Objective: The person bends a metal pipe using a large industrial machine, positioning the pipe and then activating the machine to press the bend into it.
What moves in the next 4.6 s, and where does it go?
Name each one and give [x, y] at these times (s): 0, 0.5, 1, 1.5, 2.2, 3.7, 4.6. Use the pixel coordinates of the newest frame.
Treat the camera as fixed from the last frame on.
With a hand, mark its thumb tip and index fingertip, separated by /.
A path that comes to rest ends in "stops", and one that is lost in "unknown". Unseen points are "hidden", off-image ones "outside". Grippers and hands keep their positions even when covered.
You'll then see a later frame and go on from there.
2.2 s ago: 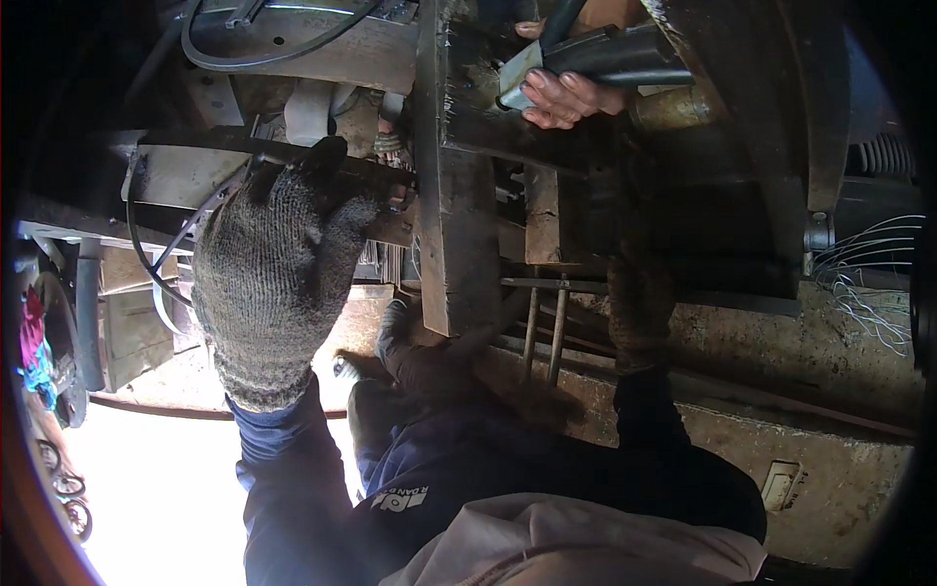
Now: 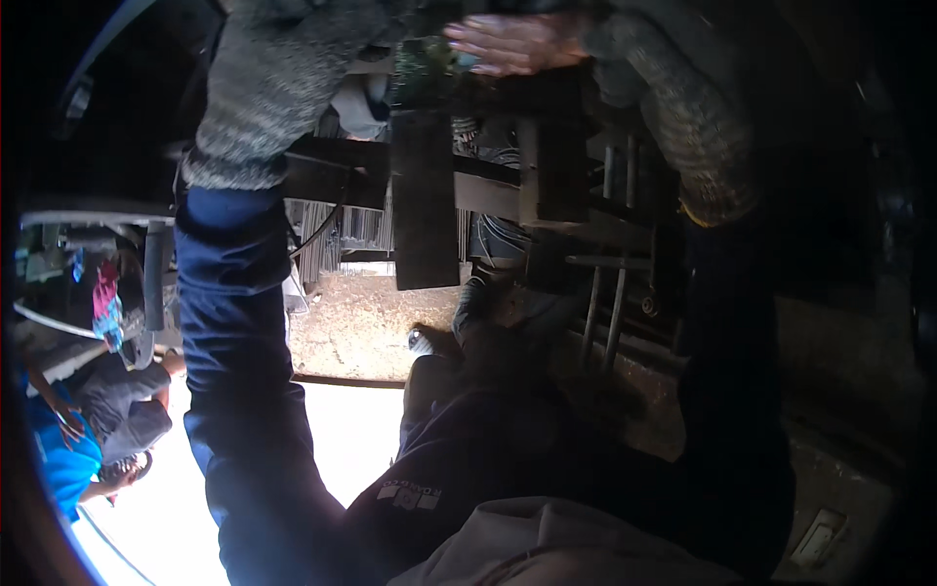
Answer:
dark metal pipe: outside outside outside outside outside outside [508, 10]
left hand: outside [338, 16]/outside [375, 71]/[365, 51] [374, 85]/[365, 62] [379, 86]/[372, 69] [416, 56]/[422, 25] [479, 7]/outside
right hand: [644, 23]/[610, 3] [658, 154]/[653, 122] [648, 217]/[657, 191] [647, 218]/[656, 192] [653, 220]/[662, 193] [676, 167]/[688, 137] [593, 16]/outside

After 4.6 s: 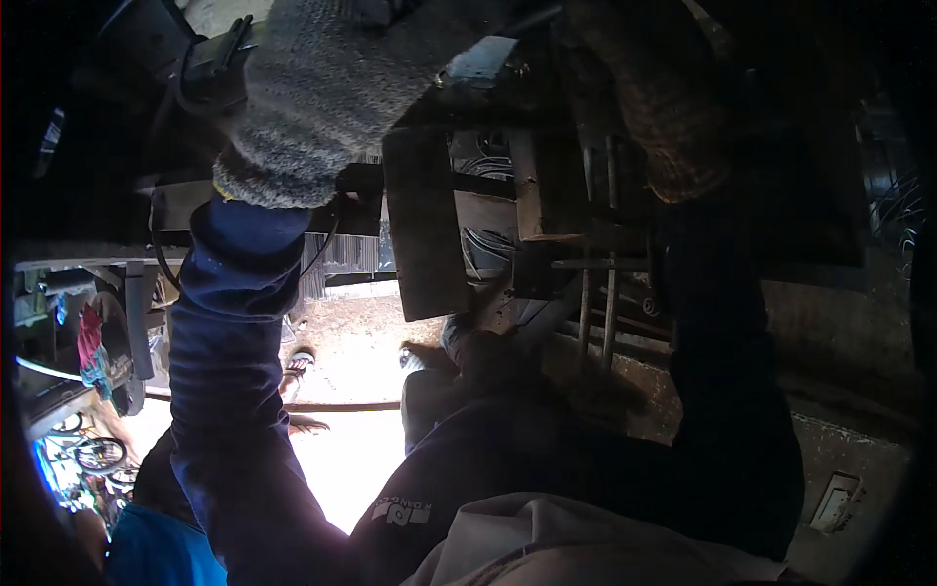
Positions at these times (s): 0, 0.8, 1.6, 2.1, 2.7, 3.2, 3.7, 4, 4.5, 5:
left hand: [468, 15]/outside [463, 18]/[442, 13] [415, 32]/outside outside [377, 32]/[389, 2] [413, 56]/[419, 33] [411, 73]/[436, 35] [395, 75]/[428, 40] [377, 76]/[394, 50] [366, 71]/[382, 48]
right hand: [584, 22]/[567, 0] [544, 34]/[523, 15] [565, 40]/[541, 12] [632, 48]/[618, 17] [615, 46]/[605, 20] [591, 61]/[580, 40] [576, 62]/[555, 43] [590, 57]/[572, 41] [608, 73]/[583, 51] [609, 90]/[584, 63]

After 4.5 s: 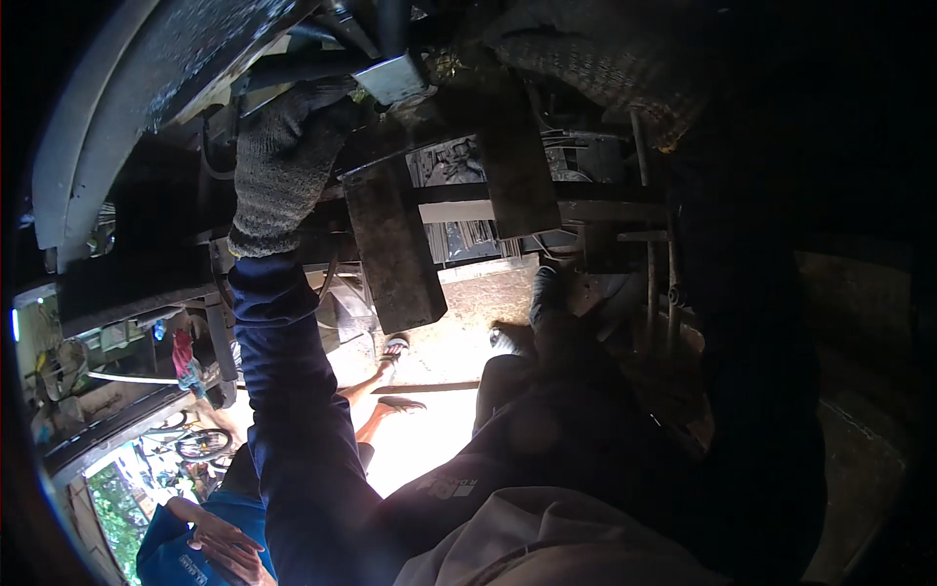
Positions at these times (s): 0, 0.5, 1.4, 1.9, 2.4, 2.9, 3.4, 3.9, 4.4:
dark metal pipe: [373, 44] [373, 44] hidden hidden [387, 36] [392, 29] [380, 38] [392, 30] [383, 38]
left hand: [342, 117]/[346, 89] [331, 116]/[336, 91] [291, 78]/[297, 67] [297, 85]/[303, 60] [301, 91]/[301, 60] [312, 91]/[308, 59] [311, 93]/[315, 60] [323, 92]/[328, 50] [311, 100]/[322, 58]
right hand: [534, 36]/[512, 20] [547, 54]/[518, 33] [530, 46]/[499, 28] [575, 29]/[538, 8] outside [627, 9]/outside outside outside outside

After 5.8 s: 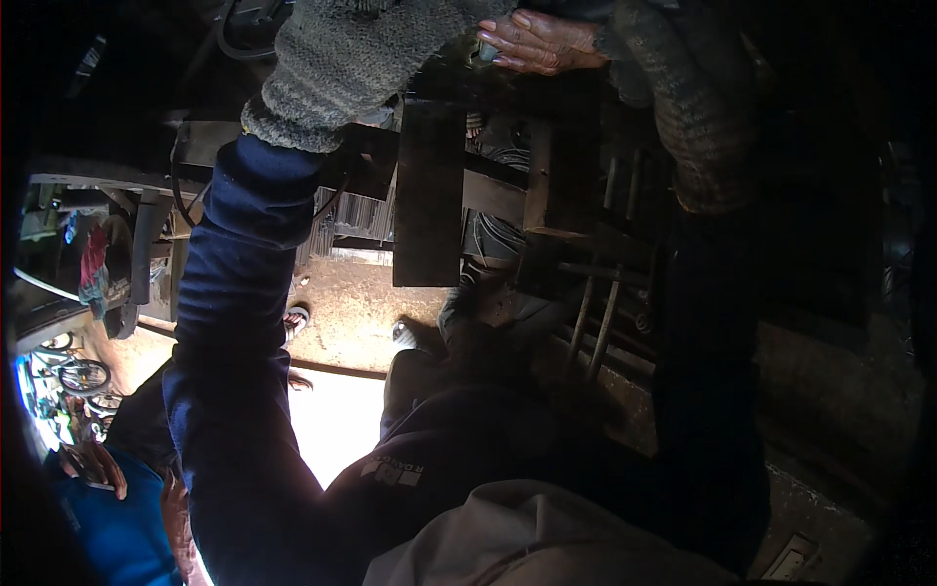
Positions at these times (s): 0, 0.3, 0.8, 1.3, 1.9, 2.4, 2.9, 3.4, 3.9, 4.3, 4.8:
left hand: [476, 5]/outside [478, 1]/outside [492, 4]/outside [482, 1]/outside [480, 1]/outside [464, 5]/outside [469, 11]/outside [463, 37]/outside [468, 9]/outside [455, 10]/outside outside
right hand: [634, 16]/[622, 6] [626, 4]/outside outside outside/[626, 20] [631, 7]/[621, 13] [636, 8]/[624, 2] [647, 21]/[632, 7] [632, 17]/outside [630, 18]/outside [642, 15]/outside [642, 12]/outside

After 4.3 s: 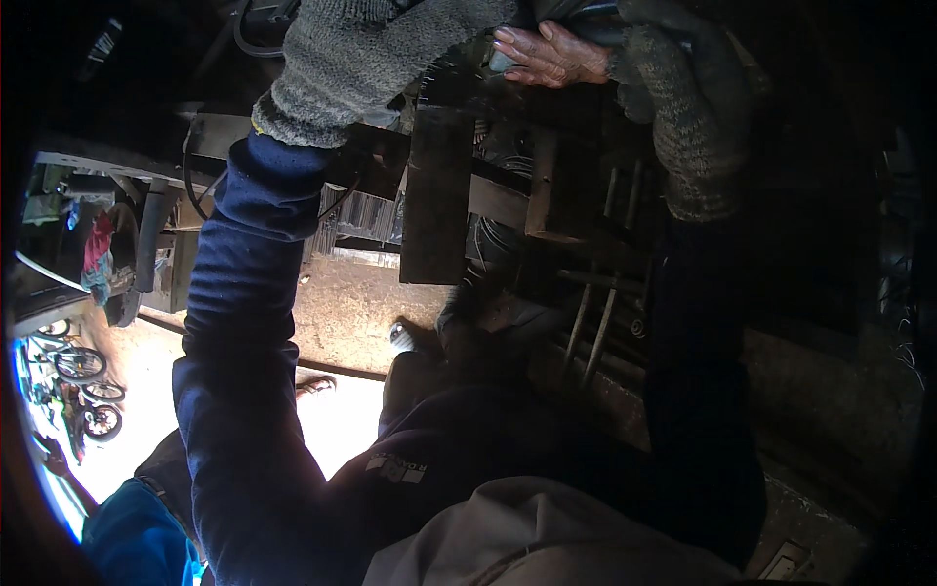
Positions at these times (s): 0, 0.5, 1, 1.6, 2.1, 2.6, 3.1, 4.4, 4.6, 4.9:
left hand: [469, 21]/outside outside outside outside outside outside [393, 3]/outside [363, 135]/[358, 112] stops
right hand: [646, 32]/[633, 12] [646, 30]/[637, 14] [655, 16]/outside [671, 15]/[647, 23] [680, 11]/[654, 20] [718, 36]/[696, 19] [699, 65]/[683, 46] [620, 100]/[616, 73] [611, 114]/[607, 74] [621, 92]/[606, 70]

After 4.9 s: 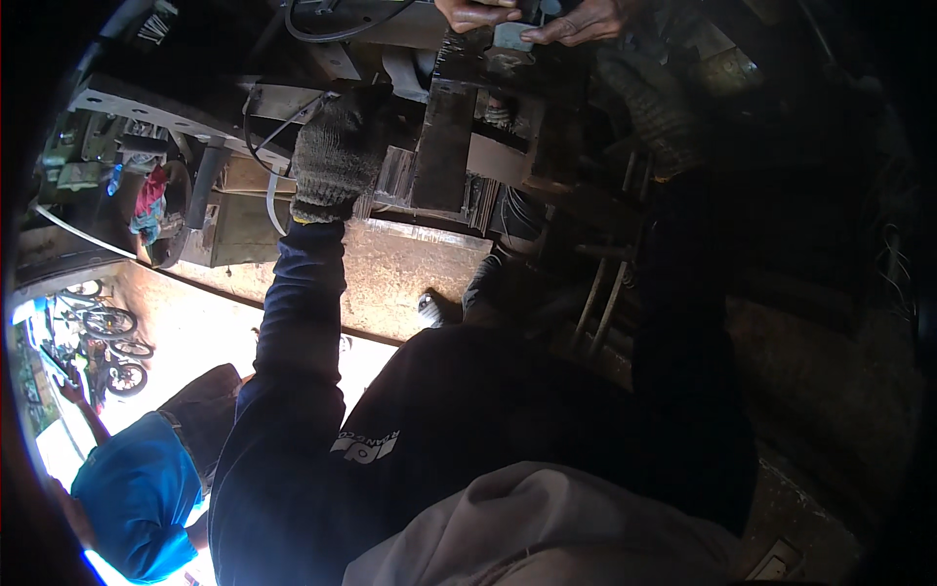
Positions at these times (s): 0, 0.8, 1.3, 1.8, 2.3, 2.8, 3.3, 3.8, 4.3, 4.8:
left hand: [389, 102]/[388, 90] [387, 105]/[386, 92] [393, 103]/[388, 90] [393, 103]/[389, 89] [394, 107]/[388, 93] [398, 105]/[391, 90] [396, 105]/[391, 87] [393, 105]/[388, 88] [393, 103]/[387, 85] [383, 96]/[381, 71]
right hand: [617, 71]/[605, 54] [615, 91]/[602, 58] [606, 85]/[603, 51] [604, 81]/[603, 50] [607, 72]/[599, 54] [620, 79]/[610, 56] [620, 73]/[610, 51] [614, 69]/[610, 50] [618, 65]/[611, 51] [629, 59]/[629, 43]

